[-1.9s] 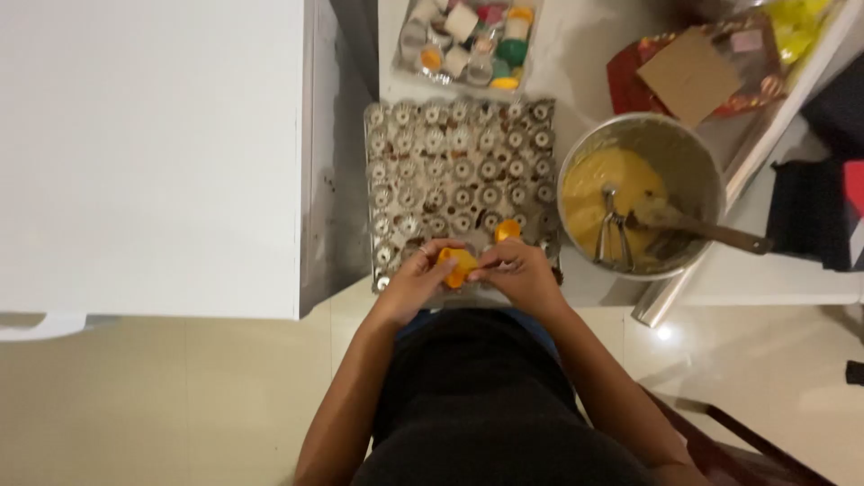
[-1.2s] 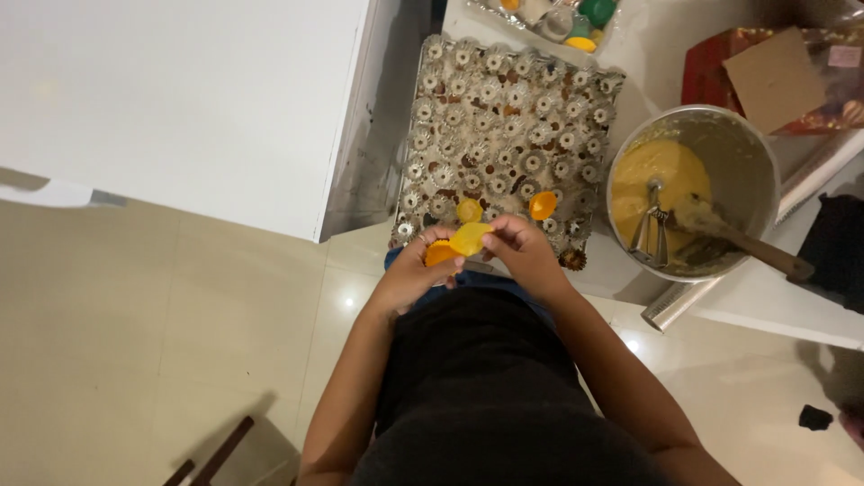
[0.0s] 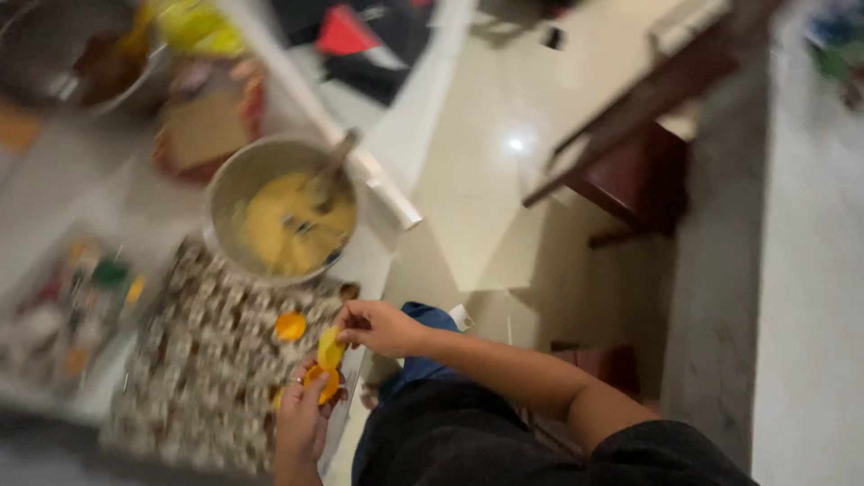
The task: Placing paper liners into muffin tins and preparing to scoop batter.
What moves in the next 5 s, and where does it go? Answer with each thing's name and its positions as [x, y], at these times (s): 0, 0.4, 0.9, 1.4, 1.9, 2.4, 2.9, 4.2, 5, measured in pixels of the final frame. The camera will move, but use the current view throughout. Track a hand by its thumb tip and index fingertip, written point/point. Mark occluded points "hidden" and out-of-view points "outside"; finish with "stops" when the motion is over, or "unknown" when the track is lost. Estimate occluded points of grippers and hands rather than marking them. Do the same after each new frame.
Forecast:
orange paper liner stack: [321, 385] [351, 322] [348, 308] [348, 312] [358, 310] [364, 313] [361, 321] [354, 314] [282, 376]
yellow paper liner: [329, 348] [378, 299] [380, 290] [400, 278] [374, 284] [384, 291] [375, 300] [395, 295] [380, 310]
left hand: [317, 370]/[320, 358] [368, 320]/[367, 311] [362, 307]/[364, 301] [362, 300]/[364, 299] [362, 286]/[373, 290] [368, 294]/[376, 293] [369, 304]/[373, 305] [373, 303]/[369, 297] [291, 361]/[290, 350]
right hand: [339, 336]/[339, 332] [395, 296]/[396, 292] [400, 292]/[402, 288] [412, 281]/[413, 279] [387, 316]/[388, 296] [405, 312]/[407, 302] [404, 315]/[404, 304] [410, 286]/[409, 281] [389, 299]/[388, 293]

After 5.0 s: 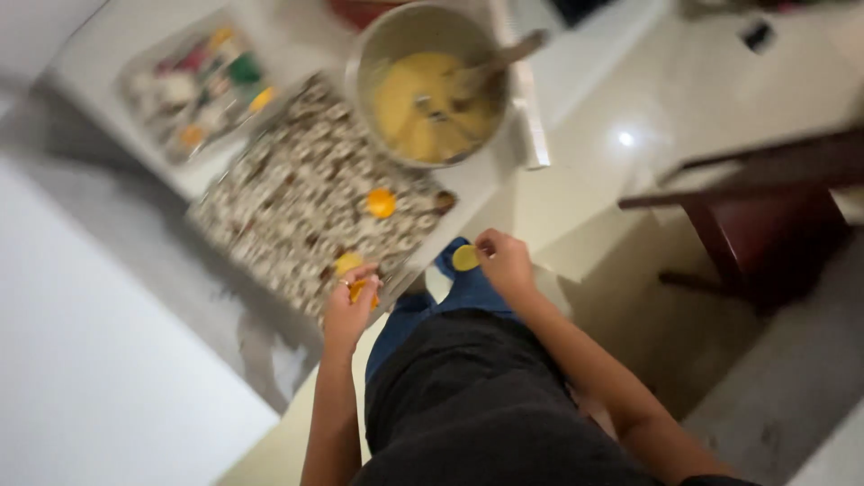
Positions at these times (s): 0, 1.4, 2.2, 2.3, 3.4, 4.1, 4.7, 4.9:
orange paper liner stack: [362, 292] hidden hidden hidden hidden [327, 288] [338, 275] [332, 278]
yellow paper liner: [466, 257] [333, 288] stops
left hand: [372, 281]/[373, 270] [351, 317]/[338, 298] [351, 309]/[343, 299] [352, 311]/[346, 301] [351, 303]/[348, 293] [323, 281]/[318, 261] [342, 258]/[345, 254] [334, 259]/[343, 267]
right hand: [478, 249]/[479, 243] [344, 282]/[341, 274] [344, 285]/[334, 275] [344, 280]/[334, 272] [359, 243]/[374, 233] [351, 251]/[357, 243] [341, 263]/[340, 250] [339, 266]/[334, 258]

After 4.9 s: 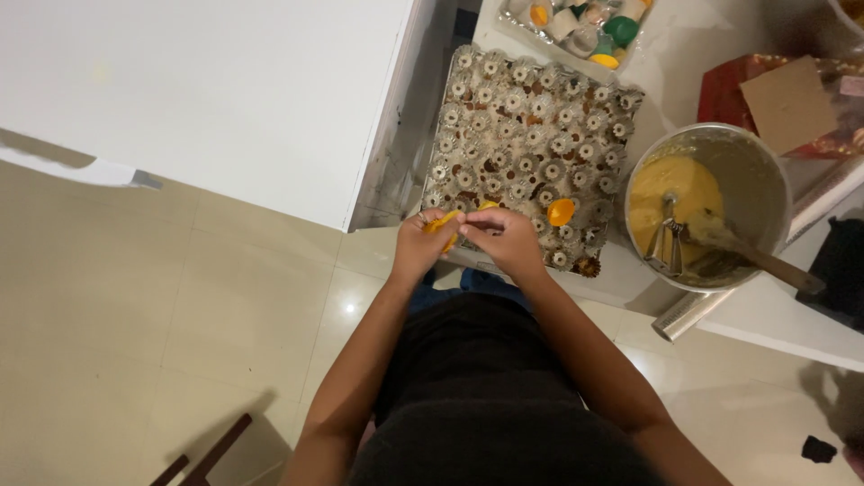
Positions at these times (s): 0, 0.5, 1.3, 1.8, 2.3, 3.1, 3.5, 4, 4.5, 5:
orange paper liner stack: [444, 229] [435, 234] [443, 237] [424, 236] [411, 245] [401, 253] [408, 258] [411, 256] stops
yellow paper liner: hidden hidden [474, 214] [490, 213] [472, 232] [451, 236] stops
left hand: [460, 219]/[456, 229] [444, 218]/[444, 224] [448, 237]/[449, 222] [434, 236]/[439, 223] [410, 238]/[416, 227] [415, 250]/[412, 240] [419, 253]/[417, 243] [422, 252]/[420, 242] stops
right hand: [464, 231]/[464, 220] [451, 232]/[453, 225] [474, 218]/[471, 204] [478, 224]/[479, 209] [479, 239]/[479, 223] [456, 231]/[459, 225] [446, 231]/[461, 206] [451, 261]/[454, 239] [449, 258]/[454, 242] [452, 248]/[457, 236]

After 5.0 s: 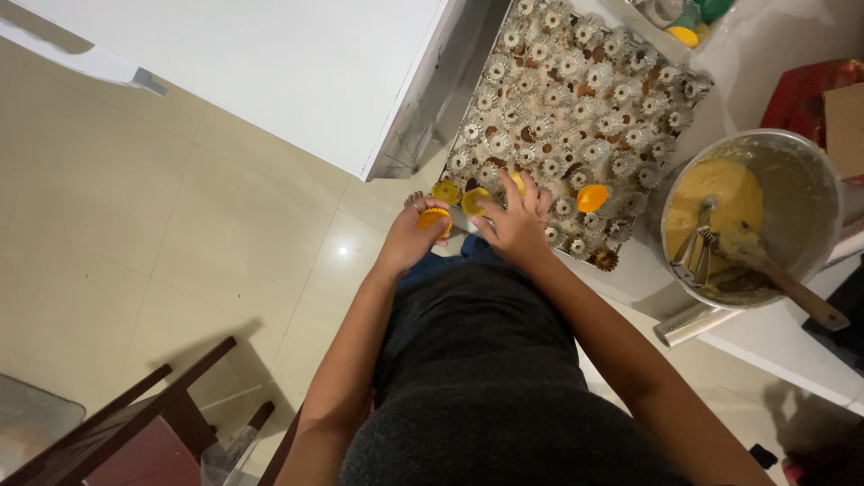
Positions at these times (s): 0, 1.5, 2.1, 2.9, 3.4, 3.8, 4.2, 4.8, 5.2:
orange paper liner stack: [435, 221] hidden hidden [443, 214] [454, 237] [460, 226] [465, 216] [477, 195] [505, 202]
left hand: [448, 220]/[447, 209] [462, 237]/[466, 215] [468, 232]/[470, 214] [453, 223]/[458, 185] [456, 241]/[472, 219] [468, 236]/[472, 209] [459, 232]/[465, 209] [481, 190]/[490, 178] [510, 195]/[515, 182]
right hand: [474, 220]/[481, 207] [480, 217]/[488, 208] [482, 219]/[481, 204] [497, 206]/[494, 202] [488, 209]/[489, 204] [487, 207]/[488, 191] [484, 207]/[488, 181] [512, 195]/[510, 189] [525, 199]/[524, 192]

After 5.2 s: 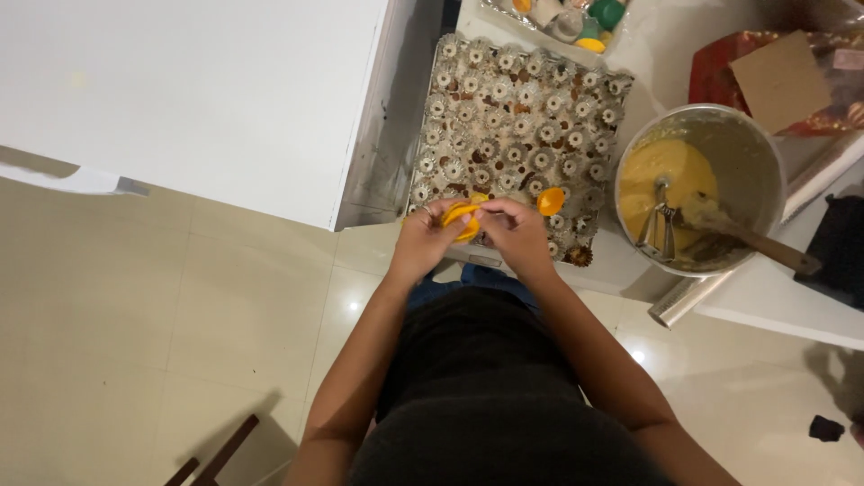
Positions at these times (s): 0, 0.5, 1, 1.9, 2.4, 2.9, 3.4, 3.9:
orange paper liner stack: [462, 223] [500, 203] [520, 221] hidden hidden hidden hidden hidden
yellow paper liner: hidden [447, 223] [453, 243] [474, 238] [468, 232] stops
left hand: [464, 216]/[467, 203] [446, 214]/[454, 203] [449, 238]/[451, 225] [465, 258]/[466, 237] [463, 266]/[469, 242] [462, 260]/[468, 236] [459, 261]/[465, 237] [466, 267]/[462, 231]
right hand: [480, 216]/[478, 210] [506, 196]/[505, 186] [519, 214]/[511, 208] [480, 237]/[491, 235] [476, 235]/[486, 234] stops

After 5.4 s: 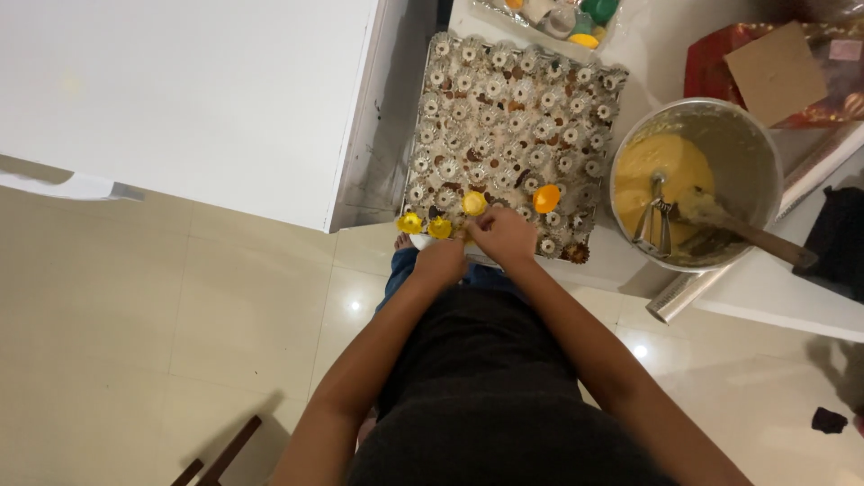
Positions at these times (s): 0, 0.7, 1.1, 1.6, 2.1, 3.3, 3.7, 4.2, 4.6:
left hand: [459, 260]/[456, 255] [461, 256]/[463, 240] [461, 249]/[460, 246] [464, 249]/[460, 245] [466, 247]/[462, 244] [465, 251]/[460, 238] [465, 256]/[458, 249] [458, 257]/[460, 250] [464, 242]/[453, 253]
right hand: [466, 227]/[482, 230] [551, 205]/[519, 223] [549, 208]/[518, 224] [546, 209]/[515, 227] stops

